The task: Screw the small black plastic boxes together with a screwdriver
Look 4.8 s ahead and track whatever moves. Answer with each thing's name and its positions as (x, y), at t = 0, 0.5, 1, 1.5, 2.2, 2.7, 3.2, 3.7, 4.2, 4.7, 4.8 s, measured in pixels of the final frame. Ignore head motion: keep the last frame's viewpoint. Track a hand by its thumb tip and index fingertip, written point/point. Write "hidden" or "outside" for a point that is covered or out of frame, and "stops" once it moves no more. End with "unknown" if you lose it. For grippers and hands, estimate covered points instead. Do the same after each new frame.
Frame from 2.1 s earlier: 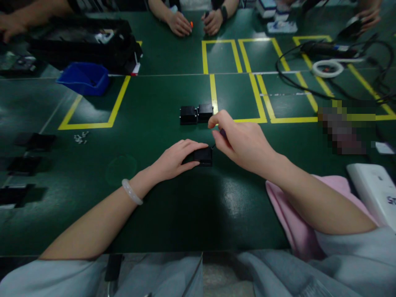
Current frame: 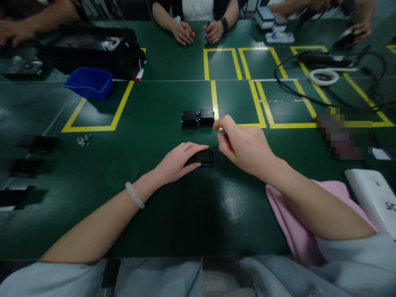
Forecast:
right hand: (219, 134)/(215, 129) (218, 133)/(219, 131) (219, 135)/(214, 129) (214, 137)/(217, 136) (215, 137)/(215, 136) (215, 138)/(212, 133) (213, 140)/(213, 136) (217, 137)/(211, 130) (216, 137)/(212, 130) (212, 138)/(215, 136) (215, 136)/(215, 134)

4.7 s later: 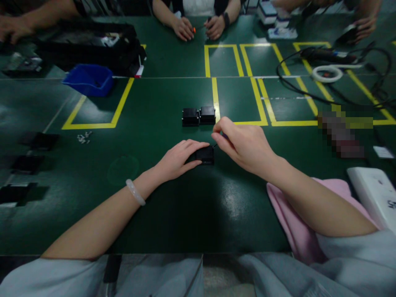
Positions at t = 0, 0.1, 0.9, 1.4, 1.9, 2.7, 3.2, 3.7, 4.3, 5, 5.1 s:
right hand: (213, 135)/(216, 134) (216, 133)/(216, 132) (214, 135)/(216, 134) (217, 134)/(215, 131) (219, 133)/(215, 126) (217, 132)/(217, 130) (221, 131)/(216, 126) (219, 131)/(217, 128) (218, 132)/(217, 130) (216, 133)/(217, 129) (219, 131)/(216, 125)

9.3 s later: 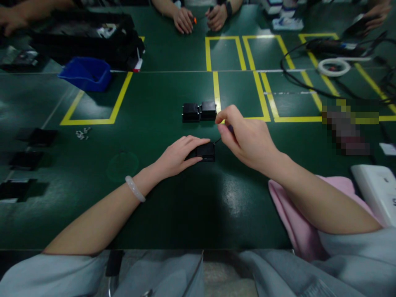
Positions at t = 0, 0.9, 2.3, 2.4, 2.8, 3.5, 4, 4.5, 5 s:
right hand: (220, 127)/(216, 122) (216, 129)/(217, 126) (221, 131)/(222, 126) (223, 130)/(223, 126) (224, 130)/(224, 126) (227, 131)/(223, 126) (225, 133)/(223, 129) (223, 134)/(224, 131) (227, 130)/(224, 127)

